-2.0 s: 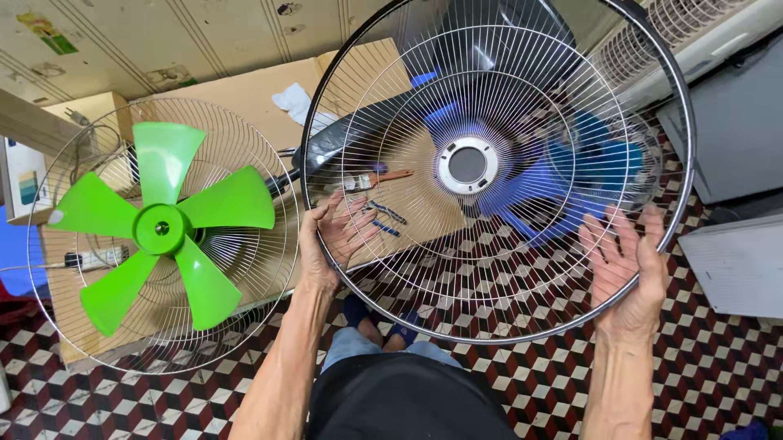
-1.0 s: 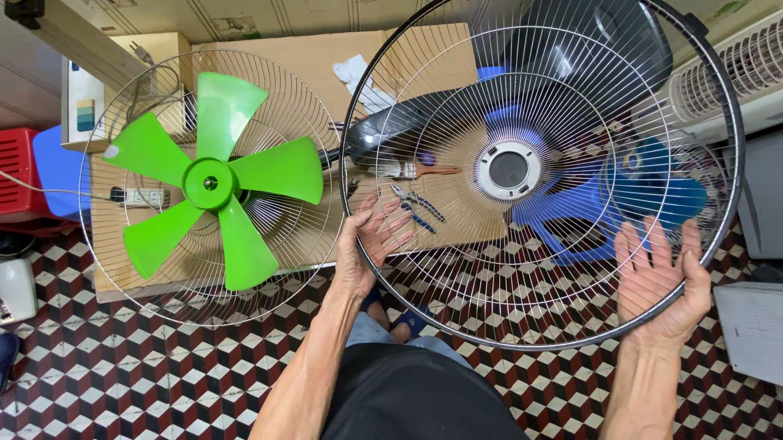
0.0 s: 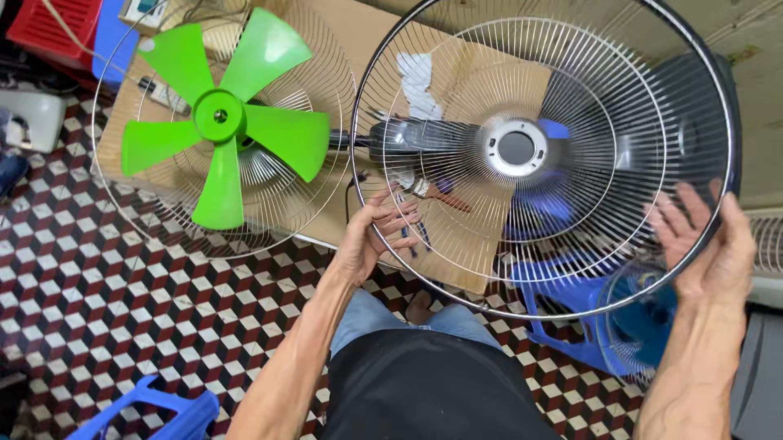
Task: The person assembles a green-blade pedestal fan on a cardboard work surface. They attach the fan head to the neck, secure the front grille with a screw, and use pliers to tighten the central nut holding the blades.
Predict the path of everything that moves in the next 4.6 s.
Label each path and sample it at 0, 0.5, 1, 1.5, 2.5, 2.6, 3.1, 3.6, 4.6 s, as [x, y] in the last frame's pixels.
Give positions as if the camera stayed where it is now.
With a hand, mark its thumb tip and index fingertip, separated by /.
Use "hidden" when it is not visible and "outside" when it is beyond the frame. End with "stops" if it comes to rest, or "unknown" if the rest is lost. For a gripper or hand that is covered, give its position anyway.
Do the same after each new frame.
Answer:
black-rimmed wire front fan grille: [533, 147] [526, 111] [507, 106] [490, 119] [510, 116] [511, 116] [513, 111] [513, 111] [513, 118]
left hand: [384, 208]/[395, 185] [420, 240]/[407, 210] [410, 216]/[400, 190] [423, 220]/[406, 193] [426, 234]/[414, 200] [429, 240]/[416, 204] [431, 251]/[416, 210] [433, 255]/[421, 213] [439, 259]/[424, 219]
right hand: [733, 198]/[706, 180] [654, 207]/[667, 168] [629, 164]/[632, 135] [497, 199]/[491, 176] [443, 219]/[436, 199] [443, 217]/[436, 195] [439, 222]/[428, 199] [437, 223]/[426, 209] [445, 222]/[434, 205]

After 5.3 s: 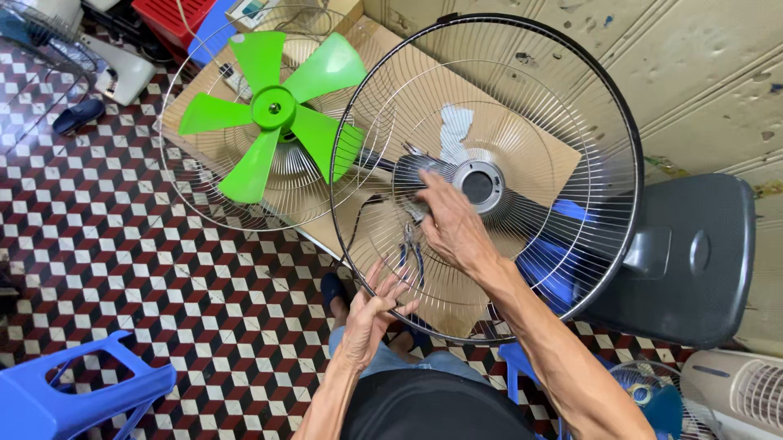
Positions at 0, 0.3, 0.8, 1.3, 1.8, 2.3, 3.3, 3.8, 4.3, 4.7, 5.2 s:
black-rimmed wire front fan grille: [485, 181] [468, 193] [451, 208] [426, 215] [441, 223] [449, 230] [330, 241] [62, 348] outside outside [5, 94]
left hand: [391, 300]/[383, 259] [376, 322]/[369, 277] [356, 345]/[352, 291] [333, 360]/[332, 307] [331, 370]/[338, 311] [346, 361]/[349, 304] [241, 421]/[250, 355] outside [34, 378]/[46, 361] [17, 263]/[35, 263] [18, 145]/[32, 147]
right hand: [431, 218]/[423, 198] [377, 214]/[373, 192] [362, 266]/[350, 237] [382, 333]/[372, 317] [439, 360]/[427, 348] [520, 325]/[518, 308] [424, 289]/[425, 275] [218, 329]/[217, 323] [137, 270]/[147, 276] [97, 198]/[115, 188] [75, 110]/[109, 109]

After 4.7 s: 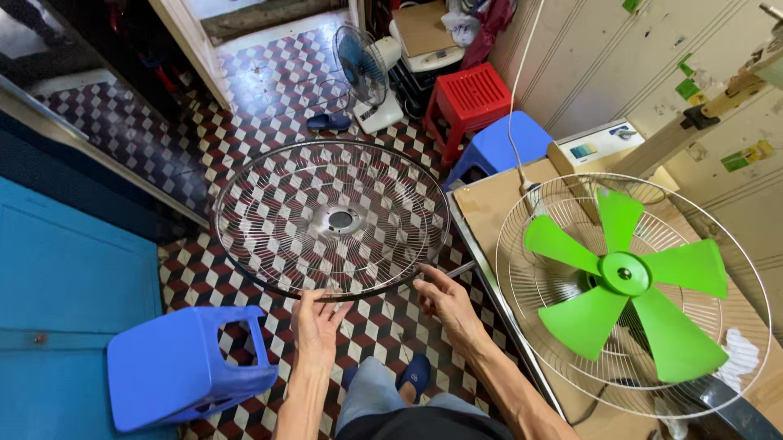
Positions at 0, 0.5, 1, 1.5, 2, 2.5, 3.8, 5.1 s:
black-rimmed wire front fan grille: [334, 219] [370, 130] [396, 78] [435, 64] [478, 84] [485, 102] stops
green five-blade fan propeller: [624, 274] [624, 274] [624, 274] [624, 274] [624, 274] [624, 274] [624, 274] [617, 233]
left hand: [318, 292]/[323, 294] [357, 177]/[359, 179] [374, 122]/[365, 118] [398, 100]/[397, 93] [425, 112]/[423, 112] [439, 135]/[437, 148] [555, 205]/[571, 194] [588, 235]/[593, 227]
right hand: [418, 284]/[418, 268] [432, 188]/[439, 188] [446, 141]/[449, 147] [448, 137]/[446, 147] [450, 119]/[445, 129] [442, 119]/[439, 127] [586, 252]/[590, 258] [727, 414]/[720, 407]

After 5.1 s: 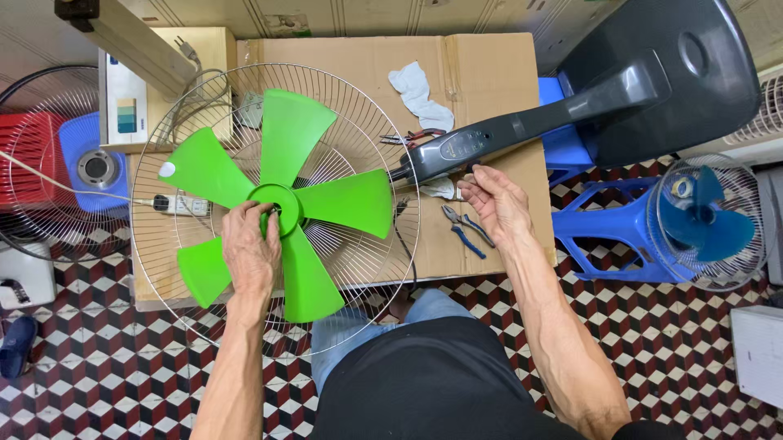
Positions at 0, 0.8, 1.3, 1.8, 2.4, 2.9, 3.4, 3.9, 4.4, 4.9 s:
green five-blade fan propeller: [273, 211] [271, 206] [258, 210] [252, 220] [263, 220] [260, 227] [250, 226] stops
red-and-black-handled pliers: [414, 137] [414, 137] [390, 143] [393, 144] [444, 61] [327, 236] [279, 252] stops
left hand: [274, 217]/[267, 206] [267, 213]/[240, 197] [271, 224]/[220, 210] [266, 233]/[215, 212] [274, 233]/[225, 211] [283, 254]/[227, 217] [276, 251]/[220, 205] [271, 250]/[215, 206] [271, 248]/[212, 205] [270, 256]/[219, 204]
right hand: [481, 174]/[476, 169] [478, 166]/[480, 157] [397, 154]/[399, 138] [401, 154]/[393, 137] [433, 27]/[434, 18] [322, 254]/[322, 256] [279, 256]/[285, 268] [272, 253]/[273, 269] stops

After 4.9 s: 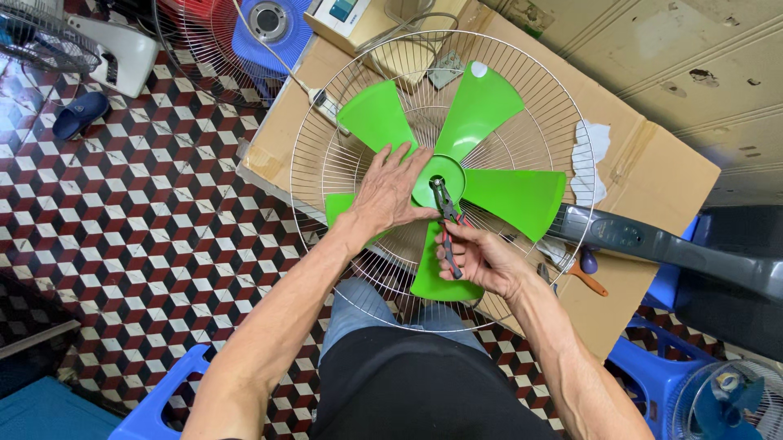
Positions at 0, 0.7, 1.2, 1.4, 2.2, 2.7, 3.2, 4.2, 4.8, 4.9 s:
left hand: [434, 221]/[429, 149] [438, 214]/[436, 144] [430, 212]/[429, 142] [435, 211]/[423, 151] [419, 187]/[421, 163] [423, 186]/[426, 145] [423, 183]/[430, 152] [417, 193]/[409, 186] [419, 178]/[443, 147] [419, 180]/[445, 147]

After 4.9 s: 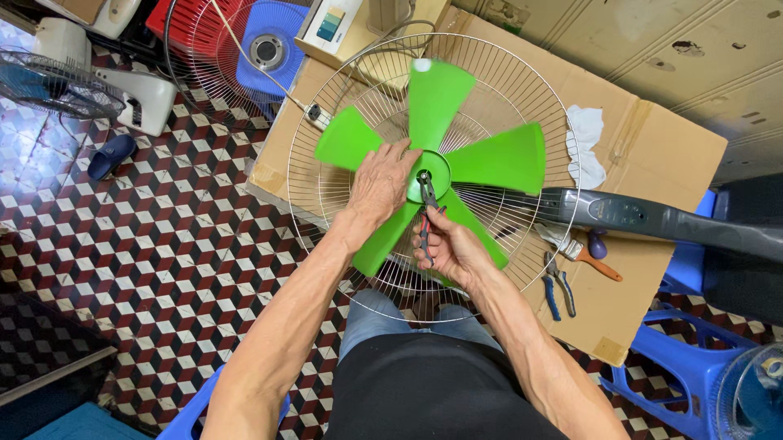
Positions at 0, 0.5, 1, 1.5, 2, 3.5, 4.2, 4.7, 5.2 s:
left hand: [396, 182]/[416, 149] [394, 182]/[399, 166] [399, 169]/[399, 154] [395, 182]/[395, 175] [391, 192]/[390, 184] [390, 177]/[397, 165] [392, 193]/[391, 187] [394, 186]/[400, 166] [389, 188]/[410, 151]

